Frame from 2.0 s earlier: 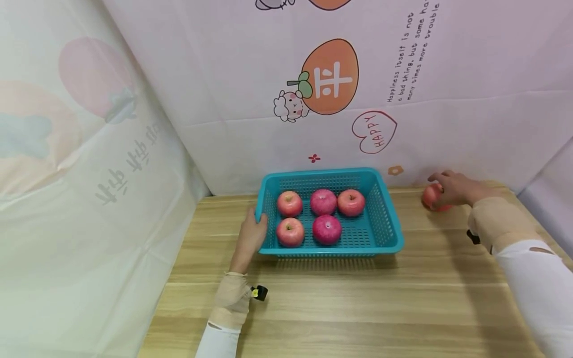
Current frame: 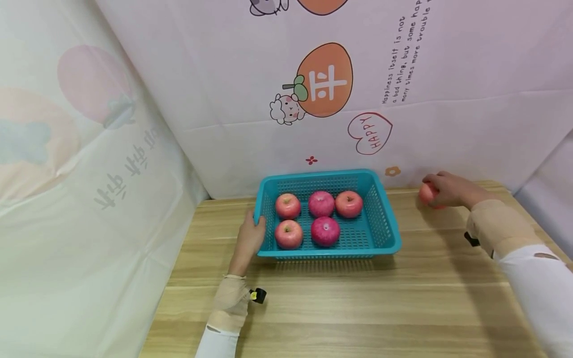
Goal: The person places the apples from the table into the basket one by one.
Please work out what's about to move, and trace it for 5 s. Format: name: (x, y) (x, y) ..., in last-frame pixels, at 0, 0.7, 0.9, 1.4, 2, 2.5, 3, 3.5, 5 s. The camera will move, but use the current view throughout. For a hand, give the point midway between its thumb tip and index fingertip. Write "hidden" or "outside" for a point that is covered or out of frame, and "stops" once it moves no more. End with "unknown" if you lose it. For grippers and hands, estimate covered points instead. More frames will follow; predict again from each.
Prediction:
red apple: (432, 194) (419, 190) (414, 189) (399, 189) (378, 195) (367, 207) (359, 217) (359, 225) (357, 232)
right hand: (434, 193) (421, 190) (415, 190) (397, 191) (378, 199) (366, 210) (360, 220) (362, 229) (356, 233)

